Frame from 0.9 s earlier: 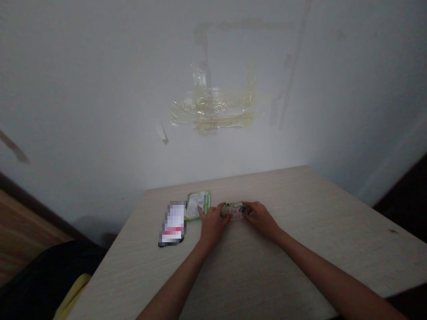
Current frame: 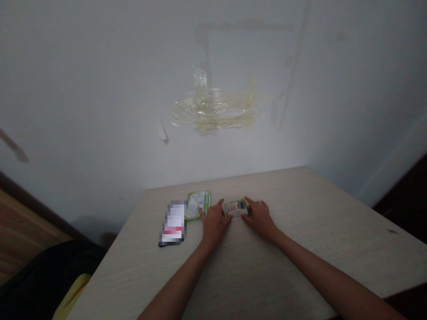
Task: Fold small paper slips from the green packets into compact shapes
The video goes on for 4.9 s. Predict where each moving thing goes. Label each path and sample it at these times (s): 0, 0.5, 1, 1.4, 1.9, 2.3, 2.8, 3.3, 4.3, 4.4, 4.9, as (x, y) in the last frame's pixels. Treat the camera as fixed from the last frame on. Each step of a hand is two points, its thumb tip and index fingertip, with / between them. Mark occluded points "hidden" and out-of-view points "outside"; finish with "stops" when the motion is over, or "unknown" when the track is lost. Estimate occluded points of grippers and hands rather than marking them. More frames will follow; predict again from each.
left hand: (229, 214)/(223, 200) (232, 218)/(235, 213) (233, 223)/(236, 214) (234, 224)/(235, 216) (235, 225)/(235, 217) (236, 225)/(235, 214) (235, 225)/(236, 215) (236, 225)/(235, 214) (235, 225)/(235, 214) (235, 224)/(235, 213) (232, 223)/(234, 211)
right hand: (243, 214)/(245, 198) (245, 216)/(242, 214) (244, 216)/(242, 211) (245, 218)/(242, 209) (245, 218)/(241, 211) (245, 218)/(240, 215) (243, 209)/(239, 205) (243, 213)/(239, 212) (244, 234)/(245, 237) (244, 235)/(244, 237) (245, 218)/(236, 209)

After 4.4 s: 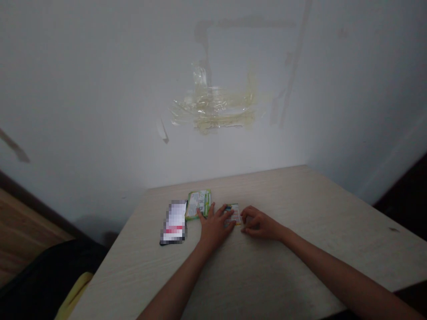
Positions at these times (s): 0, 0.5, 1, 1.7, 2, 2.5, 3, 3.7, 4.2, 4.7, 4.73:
right hand: (245, 234)/(245, 235) (245, 217)/(237, 208) (245, 217)/(237, 214) (245, 218)/(238, 215) (244, 219)/(238, 217) (244, 218)/(239, 214) (239, 215)/(241, 213) (237, 212)/(240, 210) stops

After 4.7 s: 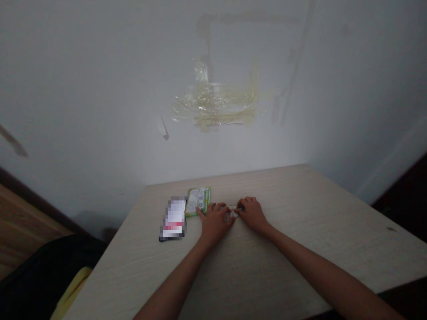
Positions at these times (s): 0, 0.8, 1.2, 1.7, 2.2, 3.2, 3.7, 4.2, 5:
right hand: (236, 209)/(238, 208) (235, 210)/(237, 207) (235, 210)/(238, 207) (240, 212)/(239, 210) (240, 212)/(238, 209) (242, 220)/(236, 217) (240, 221)/(234, 220) stops

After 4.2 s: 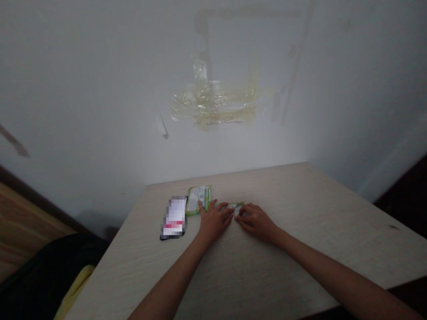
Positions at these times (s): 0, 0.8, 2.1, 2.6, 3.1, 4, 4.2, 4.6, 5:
right hand: (240, 222)/(235, 221) (240, 222)/(235, 220) (245, 213)/(242, 210) (249, 208)/(245, 204) (244, 215)/(239, 211) stops

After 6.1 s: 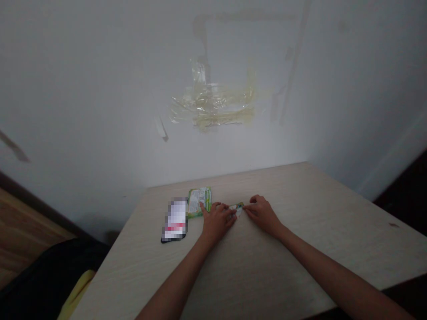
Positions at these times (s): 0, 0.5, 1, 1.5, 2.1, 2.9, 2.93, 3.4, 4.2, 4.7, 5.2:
right hand: (247, 209)/(243, 208) (244, 217)/(240, 217) (244, 224)/(238, 223) (244, 220)/(239, 219) (247, 213)/(243, 211) (250, 208)/(245, 205) (250, 208)/(245, 205) (248, 210)/(244, 209) (245, 220)/(240, 219) stops

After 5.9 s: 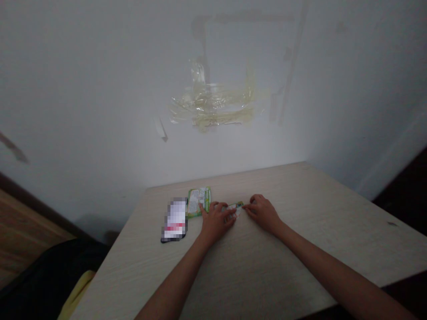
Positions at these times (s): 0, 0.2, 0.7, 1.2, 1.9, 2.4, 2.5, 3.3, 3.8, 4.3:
right hand: (247, 209)/(244, 207) (247, 206)/(245, 205) (247, 207)/(244, 205) (248, 209)/(244, 206) (245, 216)/(239, 213) (244, 218)/(237, 215) (244, 218)/(237, 215) (245, 218)/(239, 216) (245, 218)/(239, 216) (243, 218)/(236, 214)

